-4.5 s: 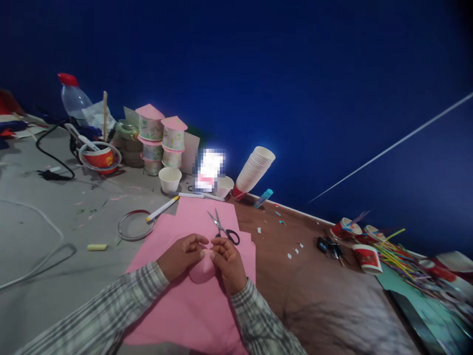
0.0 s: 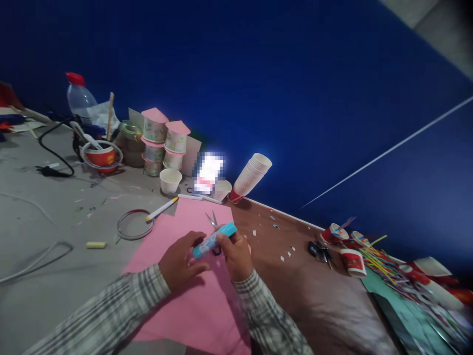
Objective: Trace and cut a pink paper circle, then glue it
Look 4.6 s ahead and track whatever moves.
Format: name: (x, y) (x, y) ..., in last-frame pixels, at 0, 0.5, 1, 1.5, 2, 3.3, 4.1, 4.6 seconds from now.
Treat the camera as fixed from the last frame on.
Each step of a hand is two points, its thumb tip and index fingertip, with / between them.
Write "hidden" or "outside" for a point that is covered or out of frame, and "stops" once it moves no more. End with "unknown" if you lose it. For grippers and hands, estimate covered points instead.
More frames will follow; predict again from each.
blue glue stick: (213, 242) (211, 236) (212, 237) (211, 237) (194, 229) (205, 244) stops
blue glue stick cap: (229, 230) (228, 228) (228, 231) (228, 230) hidden (244, 228) stops
left hand: (209, 266)/(206, 238) (204, 246)/(206, 247) (203, 244)/(204, 248) (201, 246)/(205, 240) (189, 230)/(193, 245) (202, 259)/(200, 230) (201, 261)/(197, 224) (201, 260)/(198, 224)
right hand: (216, 234)/(215, 231) (222, 230)/(216, 231) (217, 232)/(215, 230) (227, 226)/(222, 229) unknown

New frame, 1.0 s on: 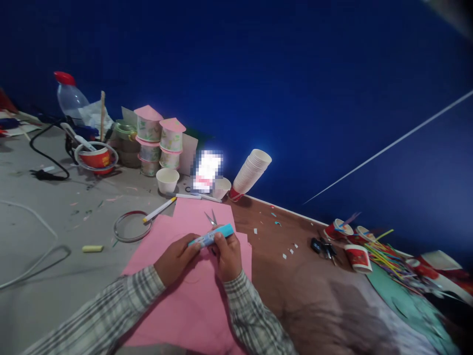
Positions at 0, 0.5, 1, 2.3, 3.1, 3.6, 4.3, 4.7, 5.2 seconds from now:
blue glue stick: (210, 238) (208, 238) (191, 230) (203, 245) (204, 245) (204, 243) (199, 235) (243, 230) (219, 247)
blue glue stick cap: (227, 231) (227, 230) hidden (244, 227) stops
left hand: (201, 245)/(203, 248) (200, 247)/(204, 240) (187, 230)/(192, 246) (202, 259)/(200, 230) (200, 261)/(196, 224) (201, 261)/(196, 224) (199, 255)/(192, 221) (202, 270)/(204, 235) (198, 284)/(201, 243)
right hand: (216, 232)/(214, 229) (226, 226)/(221, 228) unknown

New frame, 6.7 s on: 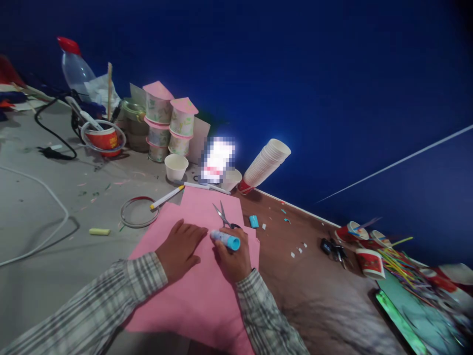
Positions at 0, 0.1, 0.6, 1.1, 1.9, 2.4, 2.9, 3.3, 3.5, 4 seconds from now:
blue glue stick: (225, 240) (232, 239) (221, 243) (219, 245) (228, 244) (228, 242) (242, 236) stops
left hand: (202, 261)/(209, 232) (202, 260)/(209, 232) (202, 261)/(209, 231) (201, 261)/(209, 232) (201, 261)/(209, 231) (202, 261)/(209, 229) (204, 261)/(203, 235) (198, 267)/(196, 229) stops
right hand: (219, 240)/(218, 232) (223, 239)/(221, 233) (212, 245)/(212, 236) (209, 248)/(208, 239) (219, 245)/(218, 235) (220, 241)/(219, 231) (237, 236)/(235, 226) stops

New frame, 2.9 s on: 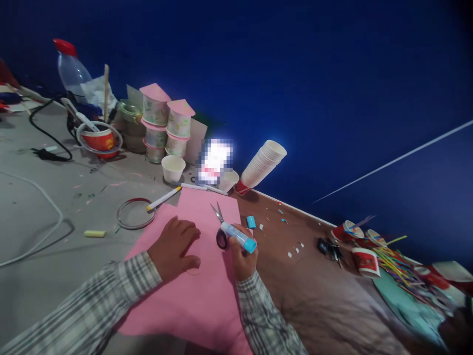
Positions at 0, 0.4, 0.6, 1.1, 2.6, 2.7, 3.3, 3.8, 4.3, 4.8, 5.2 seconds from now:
blue glue stick: (239, 237) (238, 236) (238, 236) (238, 237) (215, 249) (214, 248) (214, 252) (214, 254) (216, 254) (248, 232) (239, 227)
right hand: (233, 237)/(232, 227) (234, 236)/(232, 226) (234, 236)/(232, 225) (232, 237)/(231, 225) (206, 251)/(204, 245) (206, 251)/(203, 243) (205, 253)/(201, 246) (205, 257)/(202, 248) (208, 257)/(206, 246) (242, 233)/(243, 221) (226, 240)/(237, 218)

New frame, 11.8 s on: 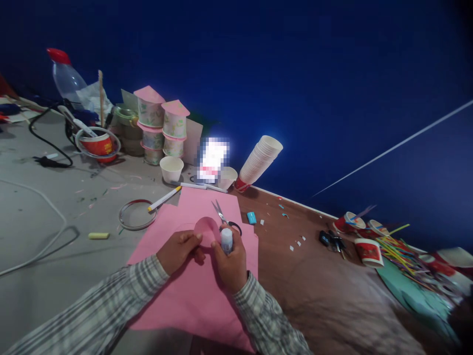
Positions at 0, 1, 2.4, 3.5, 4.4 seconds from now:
pink paper circle: (207, 232) (198, 228) (216, 238) (205, 238) (202, 231)
blue glue stick: (227, 241) (226, 240) (238, 247) (212, 254) (234, 241)
left hand: (203, 234)/(202, 250) (201, 233)/(198, 239) (211, 248)/(211, 248) (201, 232)/(199, 243) (192, 222)/(198, 224)
right hand: (216, 242)/(222, 226) (212, 246)/(218, 230) (228, 245)/(231, 235) (214, 259)/(211, 233) (224, 240)/(226, 228)

